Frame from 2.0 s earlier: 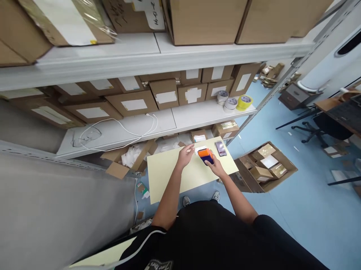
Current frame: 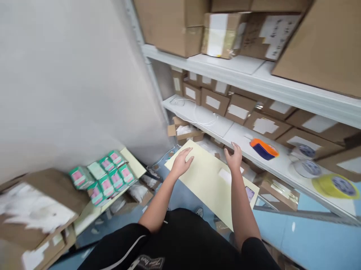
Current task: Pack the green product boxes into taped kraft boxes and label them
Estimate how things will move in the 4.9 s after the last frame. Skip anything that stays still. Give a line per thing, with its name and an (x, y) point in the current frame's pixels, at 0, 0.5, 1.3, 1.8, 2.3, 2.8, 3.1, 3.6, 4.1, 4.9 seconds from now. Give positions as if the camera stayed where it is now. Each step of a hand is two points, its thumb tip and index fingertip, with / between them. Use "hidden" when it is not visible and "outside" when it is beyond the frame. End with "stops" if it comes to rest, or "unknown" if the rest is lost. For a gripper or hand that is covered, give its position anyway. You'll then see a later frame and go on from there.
green product box: (80, 178) (80, 178) (80, 178) (81, 177) (83, 177) (94, 173) (110, 171) (169, 167) (192, 170) (194, 161)
left hand: (193, 157)/(194, 149) (129, 167)/(128, 159) (86, 184)/(80, 185) (92, 181)/(87, 183) (92, 182)/(88, 182) (100, 184)/(95, 177) (113, 183)/(111, 172) (167, 174)/(166, 164) (190, 173)/(189, 166) (191, 168)/(196, 159)
right hand: (227, 149)/(231, 141) (148, 160)/(148, 152) (100, 178)/(101, 173) (90, 177)/(94, 176) (90, 177)/(95, 177) (102, 178)/(105, 172) (117, 178)/(120, 171) (170, 177)/(173, 172) (193, 178)/(196, 175) (192, 169)/(198, 164)

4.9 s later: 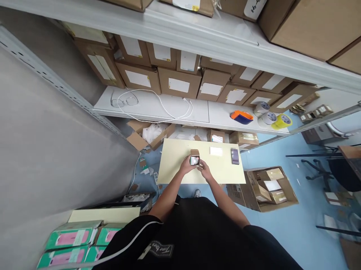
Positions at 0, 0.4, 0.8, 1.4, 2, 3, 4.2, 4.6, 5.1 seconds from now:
pink tumbler: hidden hidden hidden (205, 146) (213, 148) (210, 144) (201, 143) (204, 142) (203, 148)
left hand: (195, 167)/(193, 156) (193, 160)/(193, 150) (193, 163)/(194, 151) (193, 163)/(192, 151) (218, 150)/(210, 135) (214, 142)/(196, 120) (204, 137)/(200, 125) (207, 135)/(199, 121) (207, 140)/(200, 129)
right hand: (198, 167)/(198, 159) (197, 162)/(197, 157) (191, 159)/(195, 154) (206, 147)/(209, 139) (216, 143)/(218, 134) (208, 159)/(214, 133) (198, 155)/(209, 132) (202, 153)/(212, 133) (200, 156)/(207, 138)

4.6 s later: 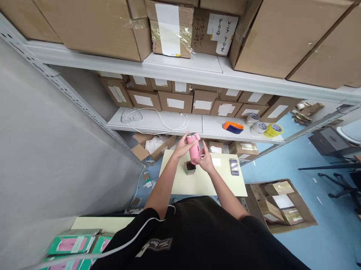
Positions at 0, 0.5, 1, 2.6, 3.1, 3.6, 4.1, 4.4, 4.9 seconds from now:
green product box: (190, 168) (190, 168) (193, 169) hidden (191, 166) (192, 166) (192, 167) (180, 160) (170, 154)
pink tumbler: (194, 149) (195, 155) (192, 160) hidden hidden hidden hidden hidden hidden
left hand: (196, 142)/(190, 131) (197, 147)/(193, 138) (193, 159)/(191, 151) unknown
right hand: (192, 159)/(203, 141) (192, 162)/(200, 147) (193, 174)/(196, 159) (193, 175)/(196, 165) (192, 167)/(196, 165) (193, 165)/(195, 167) (192, 168)/(194, 167) (178, 160)/(180, 159) (190, 154)/(192, 147)

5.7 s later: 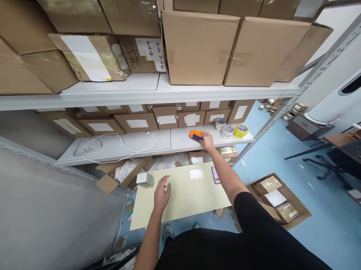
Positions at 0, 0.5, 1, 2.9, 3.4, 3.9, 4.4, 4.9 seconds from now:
orange and blue tape dispenser: (196, 136) (193, 172) (211, 194) hidden (214, 195) stops
left hand: (169, 183)/(170, 176) (172, 187)/(173, 178) (167, 212)/(166, 202) unknown
right hand: (201, 140)/(200, 137) (198, 176)/(195, 174) (211, 198)/(210, 195) unknown

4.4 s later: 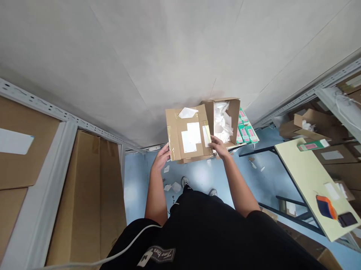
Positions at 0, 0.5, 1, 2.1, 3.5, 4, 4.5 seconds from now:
kraft box with white labels: (190, 134) (248, 149) (305, 183) (360, 182) (337, 164) stops
left hand: (172, 151)/(171, 142) (226, 160)/(221, 148) (279, 176)/(278, 168) (334, 164)/(333, 161) (347, 150)/(339, 145) (336, 153)/(331, 146) (332, 155)/(329, 153)
right hand: (208, 144)/(207, 136) (267, 170)/(264, 160) (319, 212)/(315, 203) (359, 206)/(360, 206) (345, 177)/(336, 175) (345, 176)/(344, 176) (340, 171)/(340, 173)

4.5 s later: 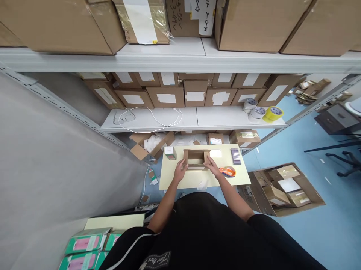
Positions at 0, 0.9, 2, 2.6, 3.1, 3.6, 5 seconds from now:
orange and blue tape dispenser: (227, 172) (227, 172) (227, 172) (227, 172) (225, 170) (225, 166) (201, 166)
left hand: (188, 164)/(186, 159) (188, 159)/(185, 149) unknown
right hand: (205, 162)/(207, 156) (206, 160)/(211, 151) (201, 167)/(204, 156) (207, 170)/(207, 162) (226, 176)/(226, 173) (224, 169)/(226, 167) (198, 168)/(200, 165)

